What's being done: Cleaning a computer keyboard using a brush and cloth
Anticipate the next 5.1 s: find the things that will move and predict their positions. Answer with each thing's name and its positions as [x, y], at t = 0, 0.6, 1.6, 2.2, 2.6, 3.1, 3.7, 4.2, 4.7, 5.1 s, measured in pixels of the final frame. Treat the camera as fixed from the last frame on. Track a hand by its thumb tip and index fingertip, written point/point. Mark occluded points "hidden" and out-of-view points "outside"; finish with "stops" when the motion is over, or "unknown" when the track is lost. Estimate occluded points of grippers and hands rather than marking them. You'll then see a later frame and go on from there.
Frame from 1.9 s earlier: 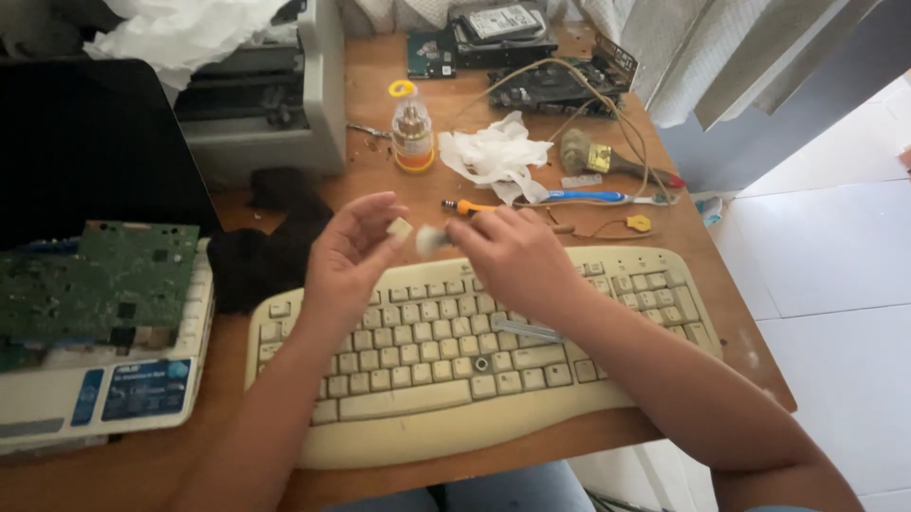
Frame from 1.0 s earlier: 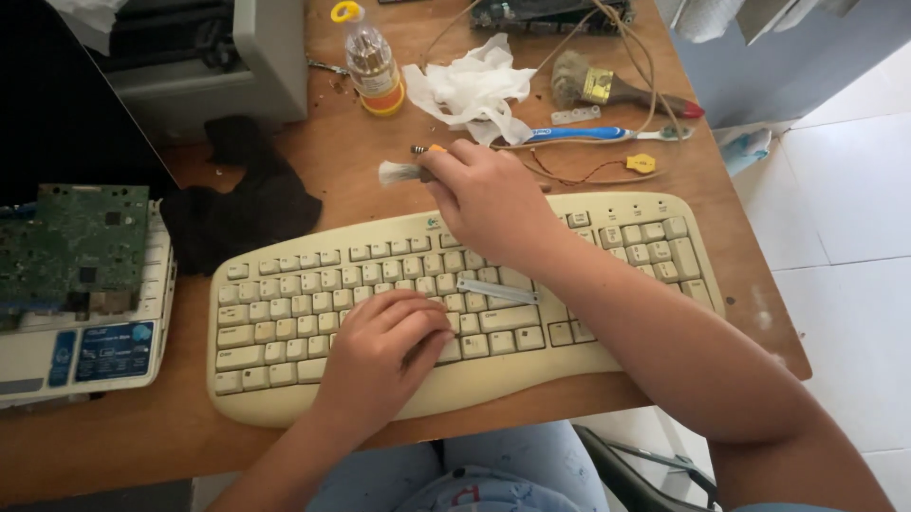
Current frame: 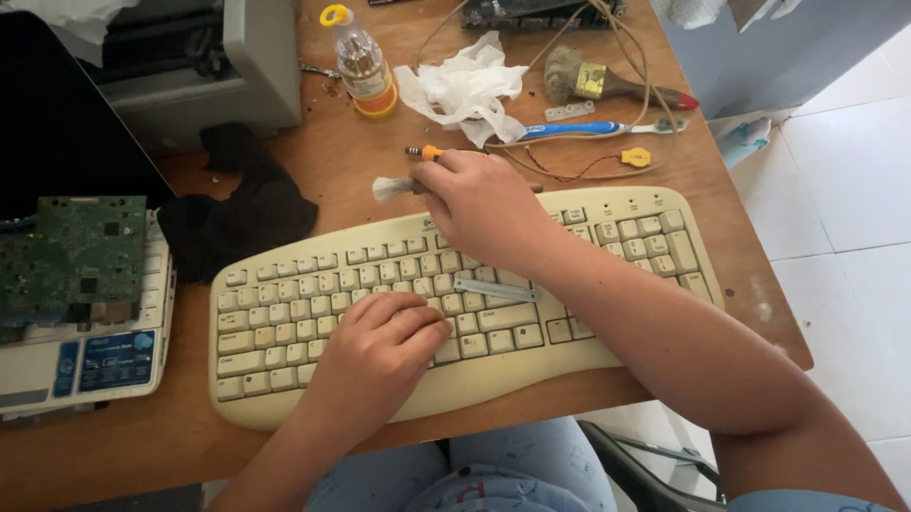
small round wooden-handled brush: [450, 188] [449, 196] [451, 157] [467, 172] [498, 239] [507, 234] stops
flat silver metal strip: [494, 290] [494, 290] [494, 290] [494, 290] [494, 290] [498, 290] [501, 303] [497, 309] [502, 312] [488, 317]
left hand: [435, 325]/[441, 332] [449, 345]/[442, 334] [413, 272]/[410, 243] [342, 184]/[332, 151] [364, 200]/[351, 171] [465, 325]/[448, 198] [463, 316]/[445, 200] [465, 316]/[446, 200] stops
right hand: [432, 192]/[420, 180] [421, 199]/[419, 189] [431, 182]/[412, 153] [434, 180]/[418, 161] [461, 254]/[439, 236] [502, 302]/[498, 285] [509, 315]/[495, 308] [490, 334]/[489, 316] [511, 333]/[494, 304] [492, 333]/[483, 299]

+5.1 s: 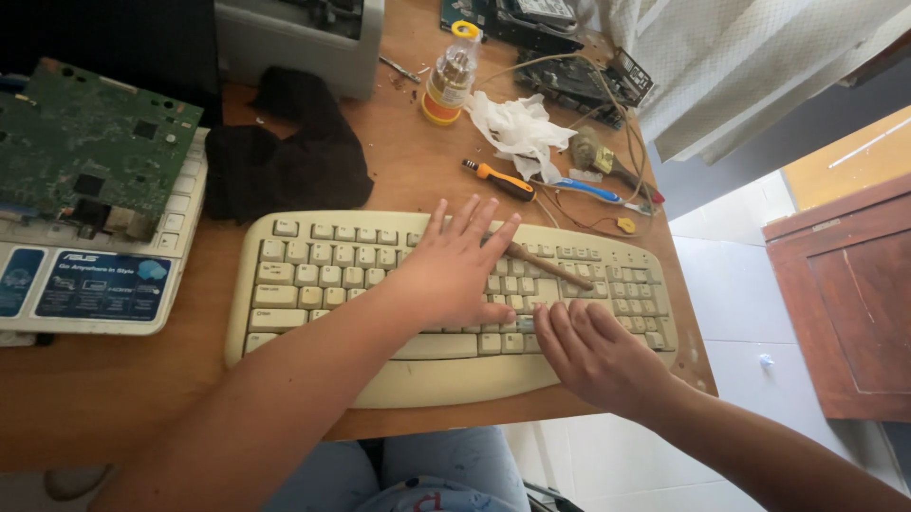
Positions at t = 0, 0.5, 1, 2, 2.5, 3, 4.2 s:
small round wooden-handled brush: [531, 257] [531, 257] [531, 257] [526, 258] [568, 173] [511, 203] [550, 175]
flat silver metal strip: [538, 324] [540, 320] [543, 328] [487, 291] stops
left hand: [516, 319]/[519, 216] [517, 314]/[514, 220] [510, 341]/[508, 314] [477, 185]/[467, 159] [466, 169]/[463, 141] [457, 175]/[462, 145] [474, 189]/[480, 148]
right hand: [551, 337]/[544, 307] [548, 345]/[546, 308] [555, 337]/[549, 312] [523, 258]/[523, 245] [562, 176]/[554, 158] [527, 210]/[518, 192] [551, 183]/[550, 163]

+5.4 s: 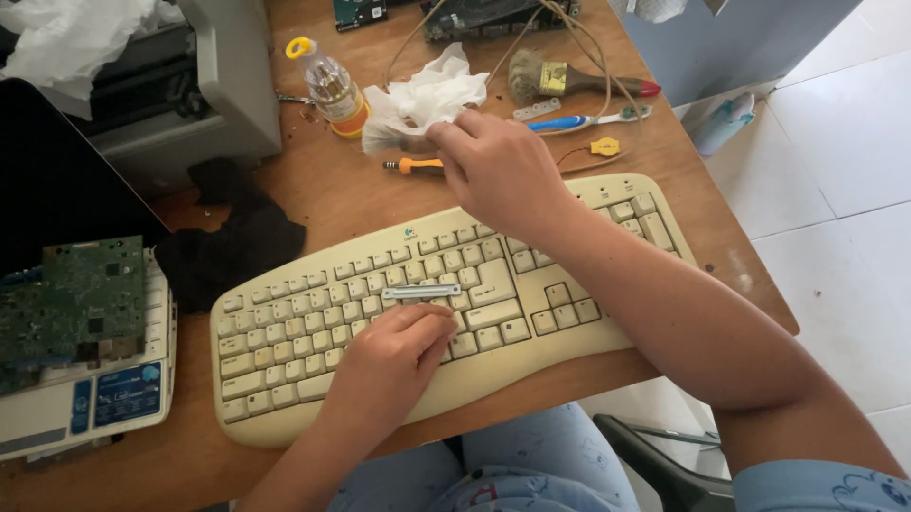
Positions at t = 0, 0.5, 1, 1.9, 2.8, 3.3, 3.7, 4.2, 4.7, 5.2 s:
small round wooden-handled brush: [444, 148] [442, 148] [440, 150] [425, 166] [402, 257] stops
flat silver metal strip: [421, 292] [421, 292] [421, 292] [421, 292] [435, 285] [518, 296] hidden hidden hidden [489, 344]
left hand: [447, 333]/[449, 331] [442, 330]/[447, 334] [447, 327]/[445, 334] [446, 340]/[452, 333] [346, 242]/[347, 221] [468, 373]/[473, 328] [470, 384]/[473, 329] [472, 378]/[474, 324] [468, 374]/[474, 320] [460, 341]/[459, 313]
right hand: [446, 149]/[440, 142] [448, 155]/[440, 148] [446, 152]/[437, 149] [440, 165]/[427, 154] [452, 289]/[449, 276] [528, 288]/[531, 289] [531, 318]/[536, 327] [550, 326]/[536, 325] [539, 327]/[530, 327] [504, 389]/[497, 345]

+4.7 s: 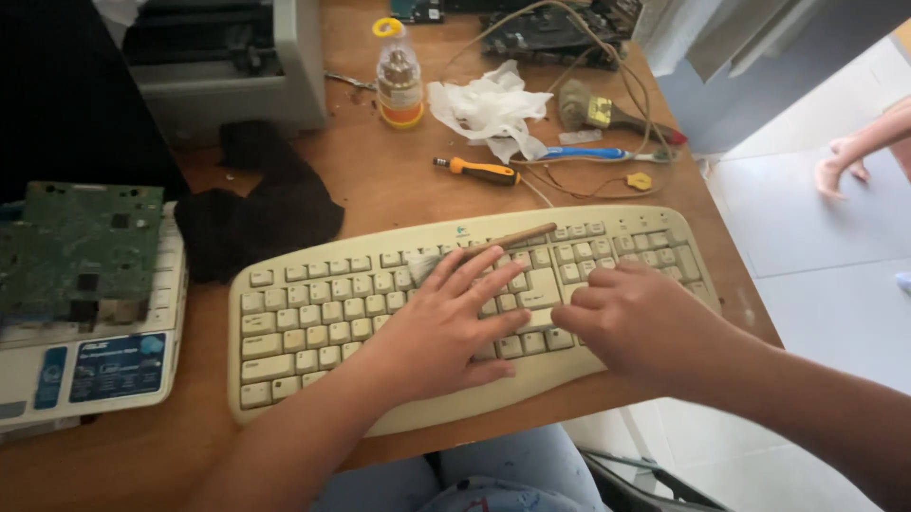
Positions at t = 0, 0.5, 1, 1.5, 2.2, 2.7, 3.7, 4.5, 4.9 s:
flat silver metal strip: hidden [547, 343] [545, 344] [552, 344] [547, 355] [553, 349] [565, 337] [453, 295] [433, 309]
long beige Shift keycap: [537, 319] [537, 319] [537, 319] [537, 319] [537, 319] [537, 319] [546, 309] [377, 176] [347, 181]
left hand: [515, 372]/[525, 320] [511, 339]/[516, 310] [505, 321]/[512, 319] [515, 321]/[524, 308] [523, 328]/[527, 307] [525, 318]/[528, 305] [523, 321]/[523, 300] [366, 198]/[385, 171] [341, 197]/[356, 169]
right hand: [585, 332]/[577, 332] [566, 387]/[555, 344] [564, 401]/[550, 356] [589, 376]/[556, 344] [547, 411]/[547, 362] [612, 375]/[569, 348] [589, 390]/[565, 355] [474, 299]/[461, 295] [463, 248]/[454, 220]

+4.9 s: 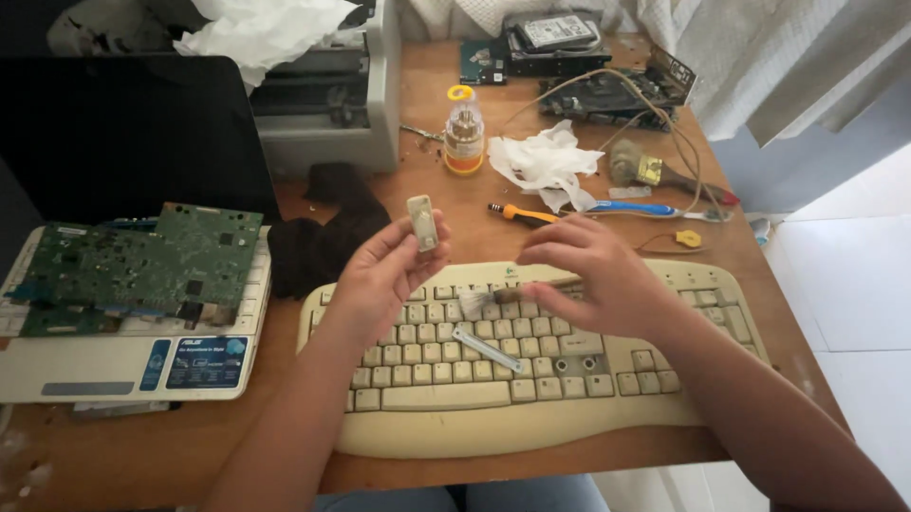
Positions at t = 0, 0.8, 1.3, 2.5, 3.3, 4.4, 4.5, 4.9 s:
small round wooden-handled brush: [527, 292] [535, 234] [522, 246] [560, 265] [527, 288] [547, 256] [549, 255] [539, 270]
long beige Shift keycap: [423, 223] [448, 242] [447, 247] [462, 247] [470, 248] [449, 236] stops
left hand: [415, 237]/[430, 213] [446, 263]/[440, 237] [451, 268]/[440, 239] [457, 269]/[453, 234] [456, 276]/[459, 235] [444, 253]/[438, 222] stops
right hand: [524, 293]/[517, 267] [552, 251]/[531, 231] [539, 259]/[517, 235] [557, 277]/[531, 257] [518, 301]/[500, 278] [533, 252]/[520, 240] [532, 251]/[519, 239] [521, 274]/[508, 256]

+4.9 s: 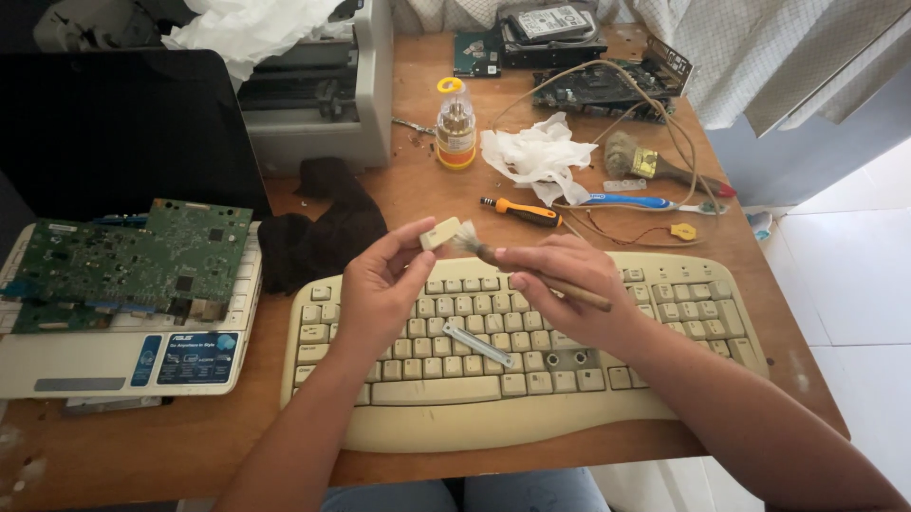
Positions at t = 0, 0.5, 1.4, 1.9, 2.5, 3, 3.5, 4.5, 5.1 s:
small round wooden-handled brush: [531, 270] [547, 242] [620, 184] [600, 201] [596, 206] [592, 210] [586, 215] [575, 224] [568, 223]
long beige Shift keycap: [441, 233] [450, 239] [587, 366] [580, 361] [586, 360] [587, 364] [586, 362] hidden hidden
left hand: [433, 255]/[431, 219] [436, 260]/[440, 228] [569, 373]/[566, 364] [566, 363]/[573, 360] [554, 365]/[579, 361] [557, 374]/[578, 368] [561, 371]/[577, 369] [570, 384]/[575, 387] [574, 413]/[585, 366]
right hand: [510, 276]/[497, 258] [530, 244]/[515, 228] [618, 176]/[600, 163] [595, 189]/[575, 177] [589, 198]/[568, 189] [582, 203]/[563, 193] [577, 210]/[556, 198] [561, 220]/[545, 206] [558, 220]/[542, 206]

